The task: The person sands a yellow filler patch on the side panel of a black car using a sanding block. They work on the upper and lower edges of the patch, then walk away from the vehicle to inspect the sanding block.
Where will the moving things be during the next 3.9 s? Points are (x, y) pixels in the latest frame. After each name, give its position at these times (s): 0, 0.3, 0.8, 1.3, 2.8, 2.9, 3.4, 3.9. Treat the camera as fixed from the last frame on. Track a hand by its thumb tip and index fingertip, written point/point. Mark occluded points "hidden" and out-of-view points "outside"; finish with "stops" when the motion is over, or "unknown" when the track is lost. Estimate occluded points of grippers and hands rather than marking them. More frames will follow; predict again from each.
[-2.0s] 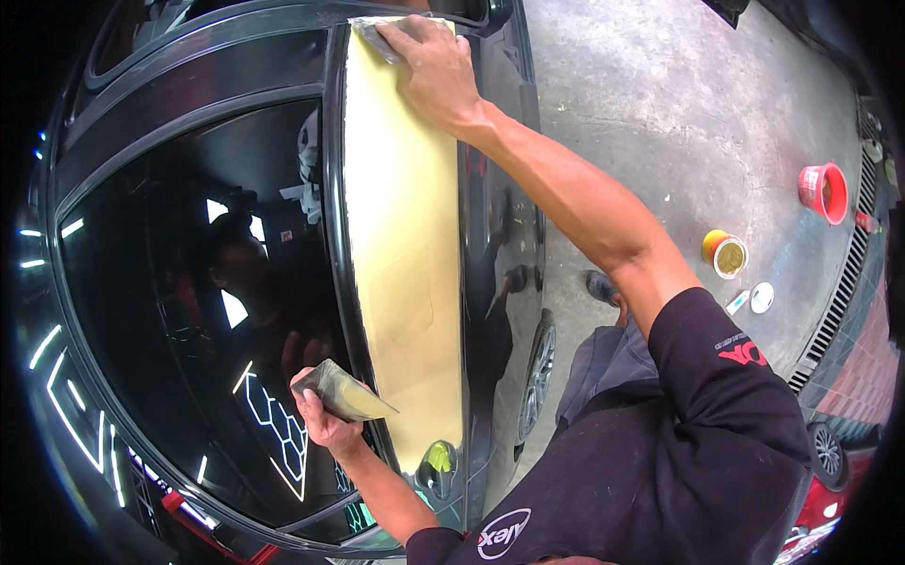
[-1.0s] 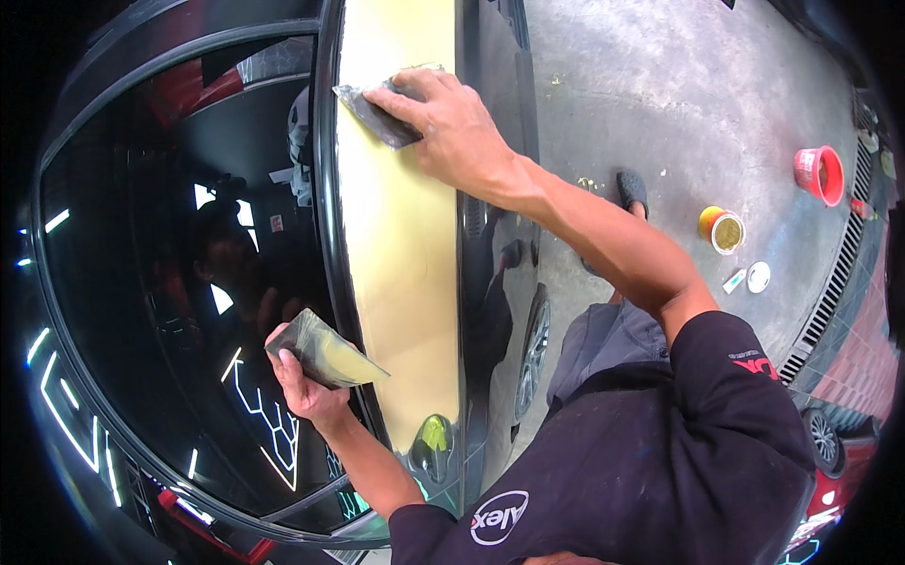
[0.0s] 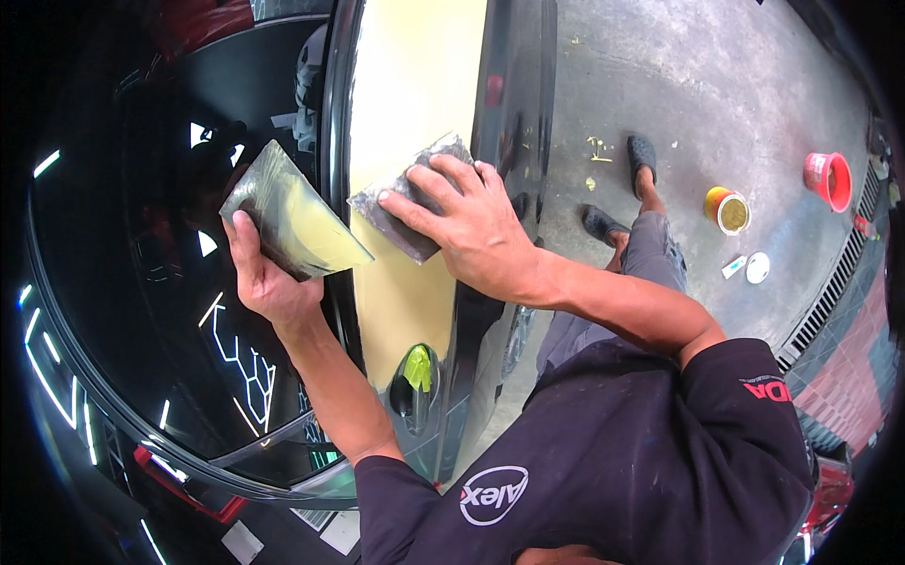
gray metal filler spreader: (410, 201) (425, 222) (524, 224) (559, 165) outside outside outside outside
metal spreader with yellow filler: (290, 215) (290, 211) (445, 144) (493, 146) (304, 291) stops
left hand: (227, 221)/(246, 182) (234, 217)/(249, 177) (422, 155)/(453, 138) (468, 124)/(489, 107) (250, 300)/(261, 259) (251, 297)/(262, 256) (252, 297)/(261, 257) (248, 296)/(255, 251)
right hand: (445, 224)/(392, 197) (456, 249)/(404, 227) (534, 285)/(520, 290) (594, 198)/(539, 183) outside outside outside outside

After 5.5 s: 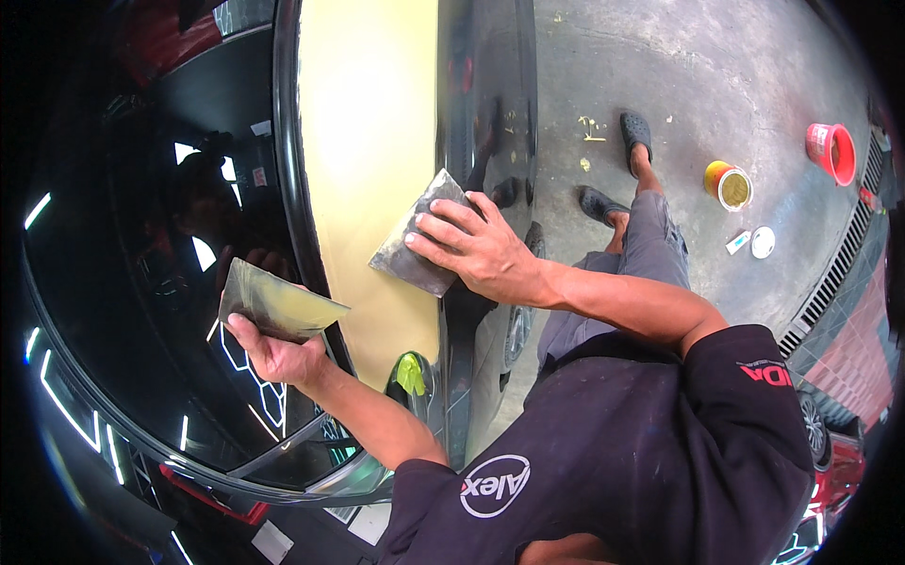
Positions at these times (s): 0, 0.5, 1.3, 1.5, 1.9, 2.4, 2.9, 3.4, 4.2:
gray metal filler spreader: (421, 237) (489, 283) (529, 59) outside outside outside outside outside (397, 121)
metal spreader with yellow filler: (277, 304) (420, 178) (271, 292) (293, 322) (304, 332) (307, 338) (306, 337) (304, 337) (301, 329)
left hand: (231, 320)/(229, 278) (403, 197)/(423, 175) (222, 316)/(227, 277) (247, 341)/(249, 314) (263, 351)/(268, 319) (265, 360)/(271, 326) (268, 357)/(267, 330) (266, 355)/(270, 321) (257, 347)/(264, 302)
right hand: (456, 255)/(418, 240) (525, 322)/(494, 355) (555, 86)/(532, 68) outside outside outside outside outside (437, 133)/(390, 114)

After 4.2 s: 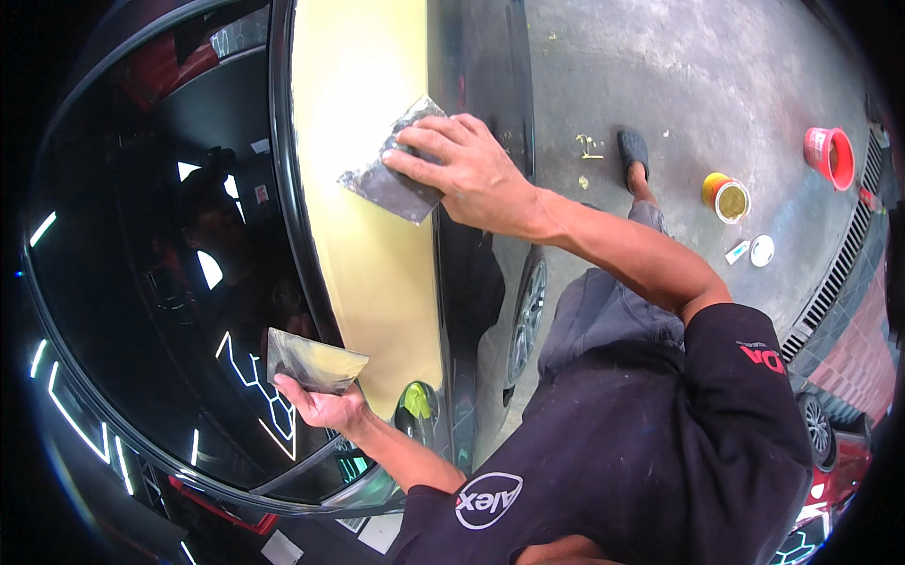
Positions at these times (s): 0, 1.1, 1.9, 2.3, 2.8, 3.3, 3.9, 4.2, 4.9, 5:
gray metal filler spreader: (399, 165) (482, 318) (529, 266) outside outside outside outside outside (402, 67) (405, 90)
metal spreader with yellow filler: (314, 362) (379, 350) (396, 270) (314, 353) (316, 367) (316, 368) (315, 370) (315, 371) (312, 364) (311, 364)
left hand: (273, 381)/(277, 336) (333, 357)/(336, 315) (336, 271)/(347, 236) (271, 377)/(272, 349) (280, 386)/(283, 349) (279, 387)/(283, 351) (279, 387)/(285, 350) (279, 388)/(284, 353) (275, 381)/(283, 339) (274, 380)/(279, 340)
right hand: (438, 175)/(391, 161) (507, 330)/(480, 327) (573, 264)/(524, 265) outside outside outside outside outside (437, 77)/(400, 57) (439, 99)/(404, 81)

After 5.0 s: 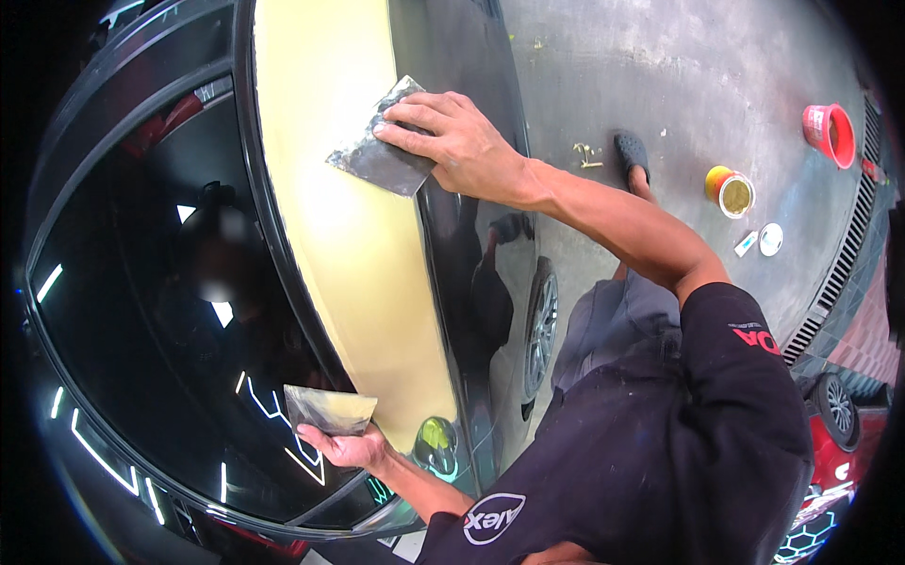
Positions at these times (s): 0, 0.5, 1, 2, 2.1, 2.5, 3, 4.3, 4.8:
gray metal filler spreader: (385, 141) (416, 259) (448, 314) (545, 309) (537, 276) outside outside outside (370, 45)
metal spreader with yellow filler: (330, 411) (324, 407) (322, 401) (447, 301) (359, 342) (341, 420) (343, 428) stops
left hand: (296, 430)/(297, 390) (291, 428)/(293, 383) (290, 426)/(288, 382) (387, 310)/(395, 275) (305, 366)/(309, 330) (310, 444)/(306, 416) (313, 448)/(312, 419) stops
right hand: (421, 145)/(382, 133) (458, 259)/(413, 257) (475, 321)/(444, 315) (596, 304)/(545, 318) (584, 265)/(548, 250) outside outside outside (406, 55)/(378, 33)

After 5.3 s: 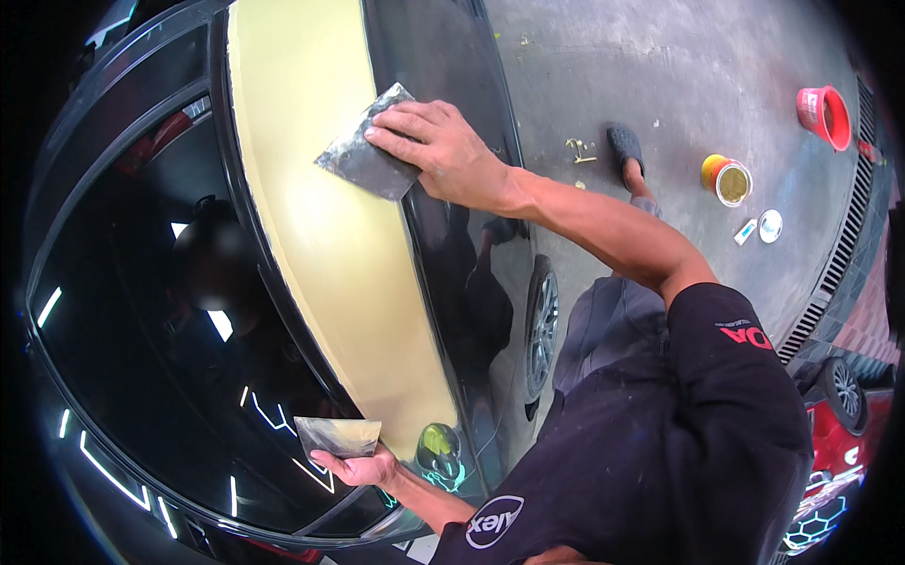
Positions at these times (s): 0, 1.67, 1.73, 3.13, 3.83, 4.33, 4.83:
gray metal filler spreader: (371, 145) (530, 284) (525, 338) (436, 10) outside outside hidden
metal spreader with yellow filler: (338, 436) (471, 305) (451, 315) (335, 436) (343, 442) stops
left hand: (309, 456)/(308, 423) (434, 314)/(446, 278) (415, 315)/(428, 277) (307, 464)/(301, 435) (316, 465)/(310, 429) unknown
right hand: (410, 152)/(372, 137) (583, 313)/(533, 332) (578, 340)/(529, 364) (466, 24)/(463, 27) outside stops

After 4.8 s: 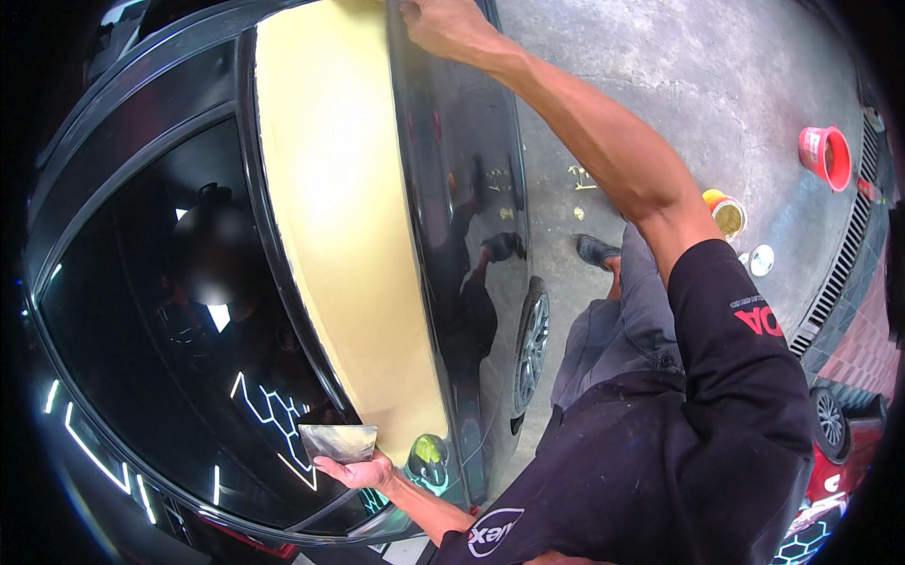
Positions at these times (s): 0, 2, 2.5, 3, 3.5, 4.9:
gray metal filler spreader: hidden (413, 314) (429, 346) (489, 433) (491, 155) (422, 171)
metal spreader with yellow filler: (337, 442) (332, 441) (331, 435) (435, 362) (455, 417) (494, 411)
left hand: (312, 462)/(309, 431) (305, 461)/(302, 416) (304, 459)/(303, 412) (423, 390)/(438, 368) (422, 417)/(427, 393) (465, 410)/(469, 396)
right hand: (414, 5)/outside (450, 317)/(414, 309) (465, 349)/(431, 345) (513, 439)/(491, 460) (524, 191)/(507, 161) (455, 172)/(412, 169)

